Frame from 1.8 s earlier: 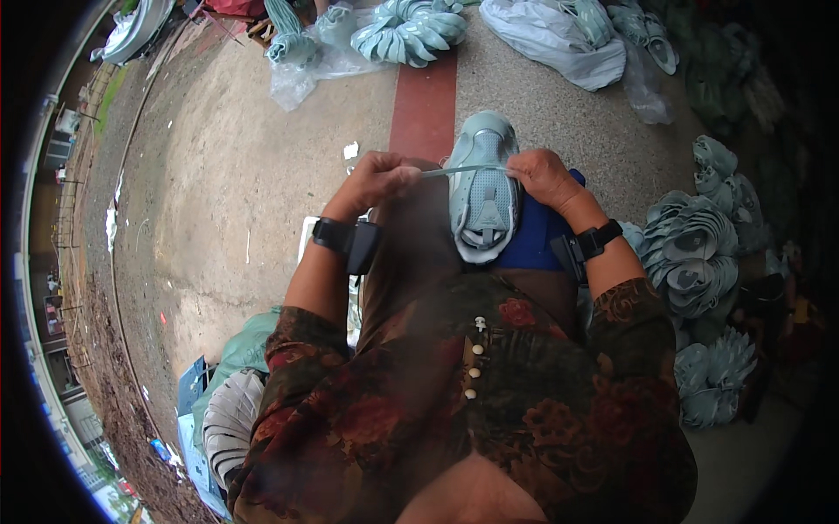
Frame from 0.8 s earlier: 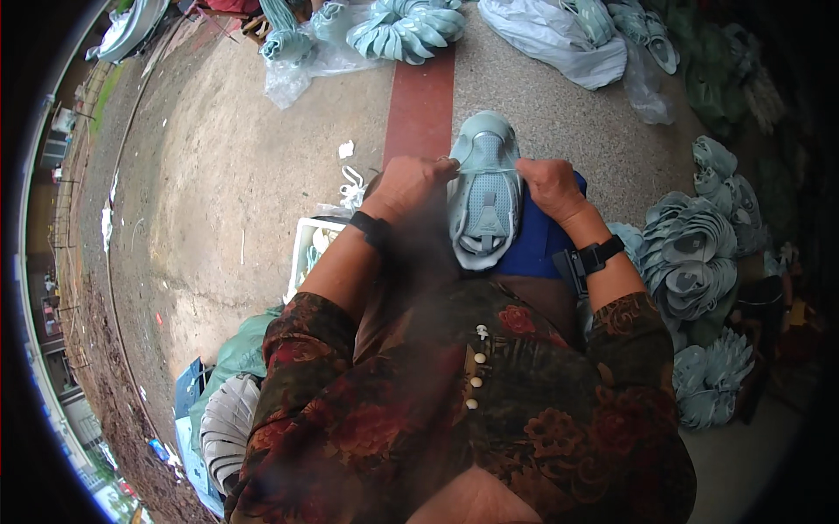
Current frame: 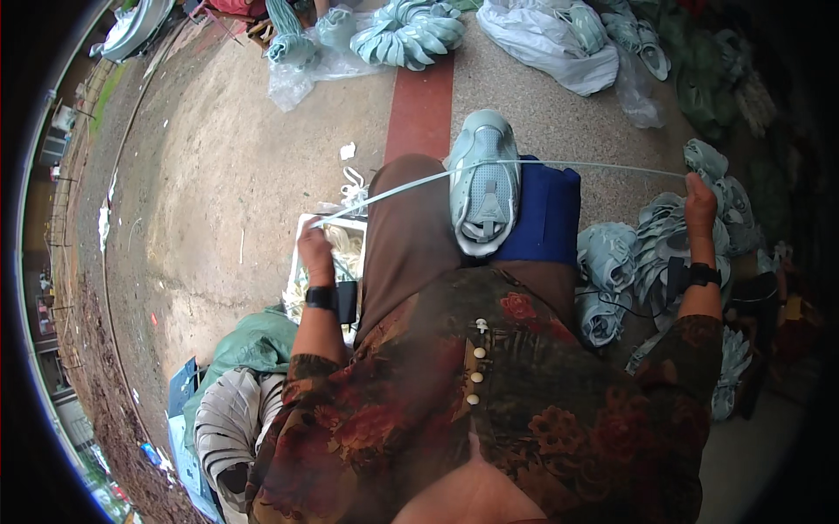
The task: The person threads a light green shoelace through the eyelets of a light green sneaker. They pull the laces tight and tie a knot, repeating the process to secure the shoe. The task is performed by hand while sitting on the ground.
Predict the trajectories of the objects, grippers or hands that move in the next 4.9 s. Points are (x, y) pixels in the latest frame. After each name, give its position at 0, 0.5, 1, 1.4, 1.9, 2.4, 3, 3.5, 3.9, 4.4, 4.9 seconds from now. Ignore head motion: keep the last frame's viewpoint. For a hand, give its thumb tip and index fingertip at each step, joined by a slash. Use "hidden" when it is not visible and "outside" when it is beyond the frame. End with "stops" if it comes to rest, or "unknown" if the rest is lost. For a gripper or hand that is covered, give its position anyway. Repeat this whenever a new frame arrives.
light green shoelace: (488, 161) (490, 162) (487, 161) (493, 162) (487, 158) (487, 158) (485, 163) (483, 161) (491, 159) (494, 163) (467, 164)
left hand: (314, 229)/(319, 217) (259, 236)/(257, 228) (249, 276)/(248, 277) (251, 298)/(255, 303) (269, 320)/(268, 323) (298, 294)/(299, 299) (467, 178)/(463, 182) (469, 177)/(466, 180) (493, 177)/(487, 176) (492, 176)/(489, 177) (485, 231)/(483, 232)
right hand: (689, 182)/(690, 176) (746, 231)/(747, 230) (762, 269)/(762, 266) (761, 287)/(760, 286) (738, 269)/(739, 270) (579, 219)/(583, 224) (508, 157)/(517, 159) (496, 156)/(504, 157) (502, 174)/(505, 171) (504, 170)/(503, 171) (501, 164)/(504, 164)

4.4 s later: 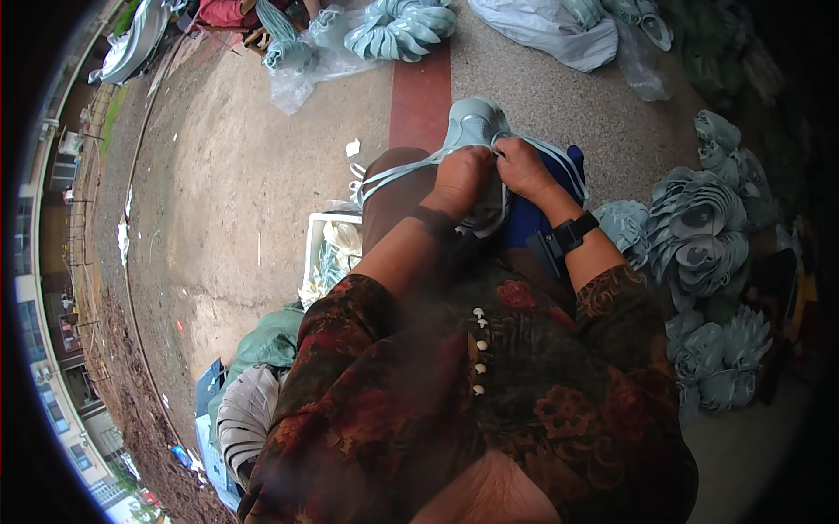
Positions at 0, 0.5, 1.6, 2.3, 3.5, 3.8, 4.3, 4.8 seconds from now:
light green shoelace: (488, 148) (458, 152) (466, 149) (474, 149) (496, 148) (488, 158) (492, 162) (490, 167)
left hand: (486, 162)/(484, 163) (480, 218)/(480, 219) (458, 150)/(454, 148) (474, 158)/(465, 157) (465, 165)/(463, 158) (471, 190)/(474, 186) (474, 173)/(484, 165) (481, 172)/(485, 164)
right hand: (499, 155)/(499, 156) (494, 149)/(497, 148) (473, 162)/(471, 153) (478, 151)/(478, 152) (612, 132)/(609, 134) (550, 149)/(545, 142) (498, 159)/(488, 158) (494, 172)/(492, 184)

